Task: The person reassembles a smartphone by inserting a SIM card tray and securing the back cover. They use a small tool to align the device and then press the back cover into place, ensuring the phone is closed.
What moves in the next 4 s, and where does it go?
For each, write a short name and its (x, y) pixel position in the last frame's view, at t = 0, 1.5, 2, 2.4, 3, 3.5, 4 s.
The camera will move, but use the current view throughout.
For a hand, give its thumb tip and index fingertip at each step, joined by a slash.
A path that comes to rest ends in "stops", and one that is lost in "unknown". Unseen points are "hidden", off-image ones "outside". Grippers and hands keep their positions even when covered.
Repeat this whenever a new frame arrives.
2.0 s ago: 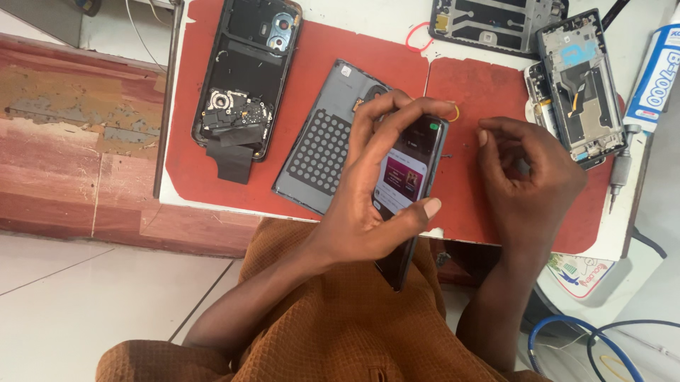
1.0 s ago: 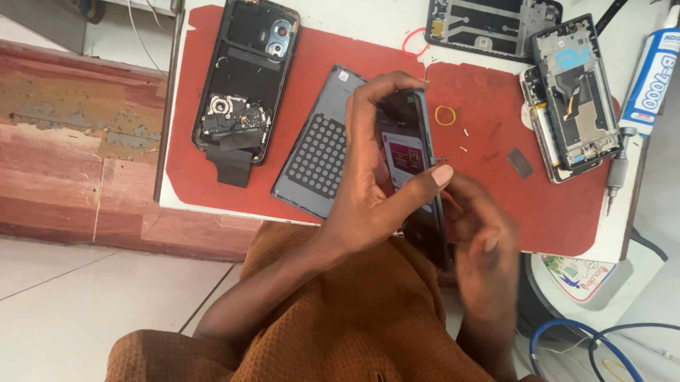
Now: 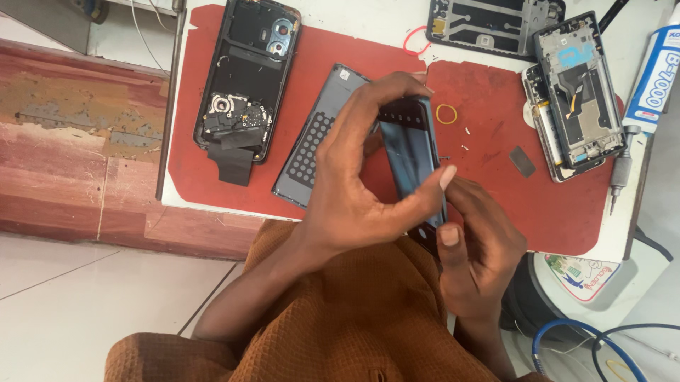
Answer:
blue-edged smartphone: (416, 175) (423, 161) (428, 158) (392, 174) (388, 179) (402, 180) (402, 181)
small dark rectangular pry card: (522, 161) (522, 161) (522, 161) (522, 161) (513, 164) (437, 181) (433, 185)
left hand: (443, 174)/(420, 90) (396, 129)/(410, 84) (432, 154)/(398, 73) (442, 189)/(380, 74) (444, 189)/(382, 76) (457, 243)/(385, 97) (457, 257)/(392, 104)
right hand: (451, 222)/(447, 181) (452, 191)/(458, 147) (446, 217)/(461, 147) (496, 193)/(473, 155) (521, 175)/(534, 171) (451, 186)/(461, 174) (446, 192)/(456, 183)

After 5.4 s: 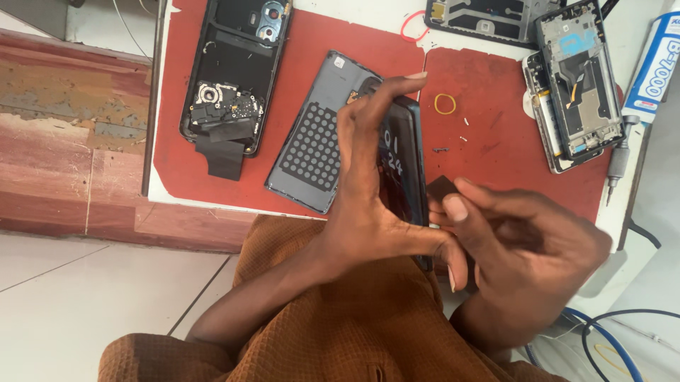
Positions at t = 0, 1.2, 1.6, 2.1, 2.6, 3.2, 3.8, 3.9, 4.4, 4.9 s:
blue-edged smartphone: (405, 183) (392, 178) (390, 182) (390, 183) (393, 181) (394, 180) (395, 179) (397, 180) (395, 180) (400, 180)
small dark rectangular pry card: (442, 190) (499, 150) stops
left hand: (469, 259)/(407, 101) (461, 238)/(378, 77) (451, 242)/(372, 73) (446, 259)/(377, 101) (456, 242)/(381, 73) (450, 240)/(384, 83) (441, 245)/(384, 85) (446, 253)/(386, 89) (444, 255)/(382, 102) (451, 280)/(386, 107)
right hand: (454, 192)/(468, 184) (510, 154)/(520, 143) (428, 151)/(434, 134) (432, 128)/(430, 124) (444, 184)/(445, 167) (434, 190)/(441, 175) (434, 190)/(445, 176) (434, 186)/(446, 172) (430, 187)/(445, 174) (437, 188)/(457, 175)

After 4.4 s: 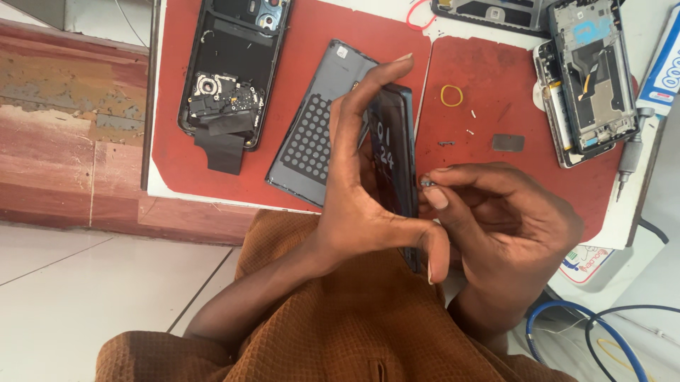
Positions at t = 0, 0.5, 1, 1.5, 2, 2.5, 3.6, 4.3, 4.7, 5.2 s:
tiny blue-gray phone side insert: (428, 183) (433, 185) (436, 183) (443, 190) (450, 197) (453, 188) (434, 176) hidden hidden hidden
left hand: (447, 256)/(383, 94) (454, 281)/(388, 99) (461, 276)/(393, 98) (444, 186)/(400, 94) (446, 187)/(394, 94) (426, 177)/(388, 90) (388, 172)/(394, 101) (390, 159)/(389, 93) (396, 157)/(392, 92) (398, 155)/(395, 92)
right hand: (434, 184)/(449, 171) (441, 186)/(463, 173) (448, 192)/(463, 180) (461, 197)/(464, 184) (482, 204)/(467, 183) (466, 189)/(468, 153) (445, 187)/(456, 162) (442, 169)/(450, 156) (439, 169)/(452, 152) (441, 160)/(448, 151)

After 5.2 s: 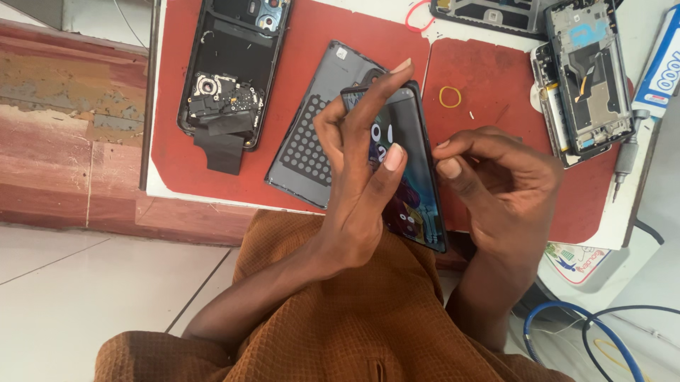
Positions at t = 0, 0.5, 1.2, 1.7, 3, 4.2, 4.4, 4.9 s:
left hand: (398, 156)/(395, 94) (398, 156)/(393, 93) (436, 172)/(389, 90) (406, 175)/(382, 92) (417, 175)/(398, 97) (414, 163)/(394, 98) (419, 170)/(398, 103) (415, 176)/(405, 115)
right hand: (440, 161)/(446, 152) (440, 165)/(451, 146) (465, 168)/(466, 147) (466, 167)/(464, 158) (459, 163)/(469, 149) (445, 183)/(449, 150) (459, 172)/(458, 152) (445, 179)/(445, 161)

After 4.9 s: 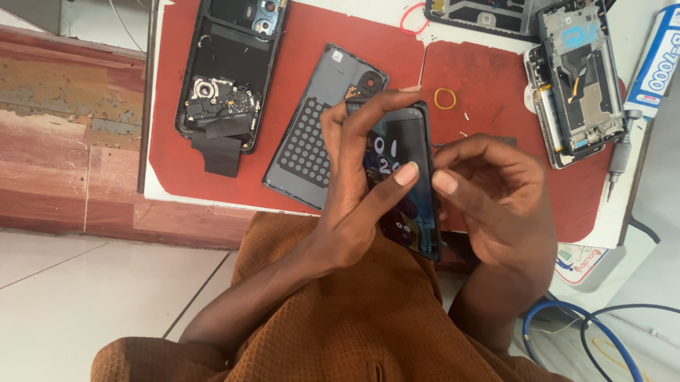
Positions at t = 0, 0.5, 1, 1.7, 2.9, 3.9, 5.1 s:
blue-edged smartphone: (402, 178) (398, 187) (403, 187) (408, 185) (383, 189) stops
tiny blue-gray phone side insert: hidden hidden hidden hidden (463, 155) (451, 165) (457, 165)
left hand: (413, 177)/(401, 117) (434, 199)/(393, 107) (441, 216)/(413, 112) (463, 217)/(425, 112) (401, 203)/(381, 81) (402, 201)/(382, 84) (401, 200)/(384, 87)
right hand: (442, 179)/(442, 162) (445, 184)/(436, 172) (444, 190)/(453, 163) (450, 174)/(473, 155) (475, 164)/(486, 120) (457, 164)/(475, 142) (460, 161)/(478, 152)

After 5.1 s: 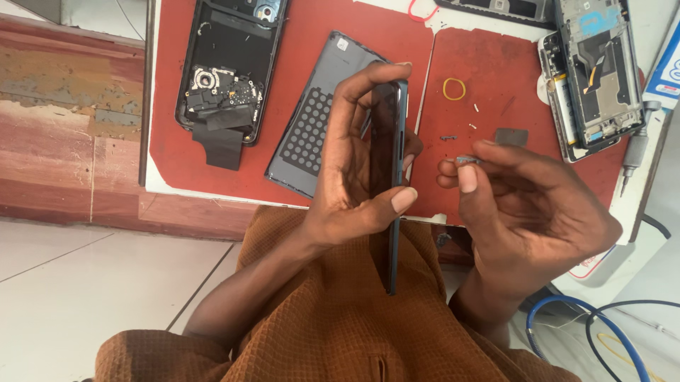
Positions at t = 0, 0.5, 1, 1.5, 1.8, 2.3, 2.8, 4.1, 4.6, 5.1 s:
blue-edged smartphone: (389, 186) (389, 185) (393, 188) (400, 191) (401, 191) (401, 191) (403, 191) (402, 192) (412, 190) (408, 190)
tiny blue-gray phone side insert: (467, 160) (475, 160) (462, 162) (442, 163) (438, 164) (437, 163) (438, 167) hidden (450, 176) (443, 176)
left hand: (408, 197)/(392, 76) (411, 198)/(389, 78) (420, 205)/(394, 89) (430, 215)/(405, 102) (432, 214)/(405, 100) (432, 215)/(408, 105) (435, 216)/(415, 113) (433, 221)/(417, 112) (441, 220)/(432, 124) (436, 218)/(426, 115)
right hand: (471, 156)/(491, 147) (474, 157)/(496, 153) (467, 163)/(487, 155) (449, 164)/(477, 154) (446, 169)/(474, 159) (449, 170)/(472, 161) (454, 176)/(466, 170) (443, 172)/(455, 160) (455, 188)/(480, 153) (461, 172)/(476, 146)

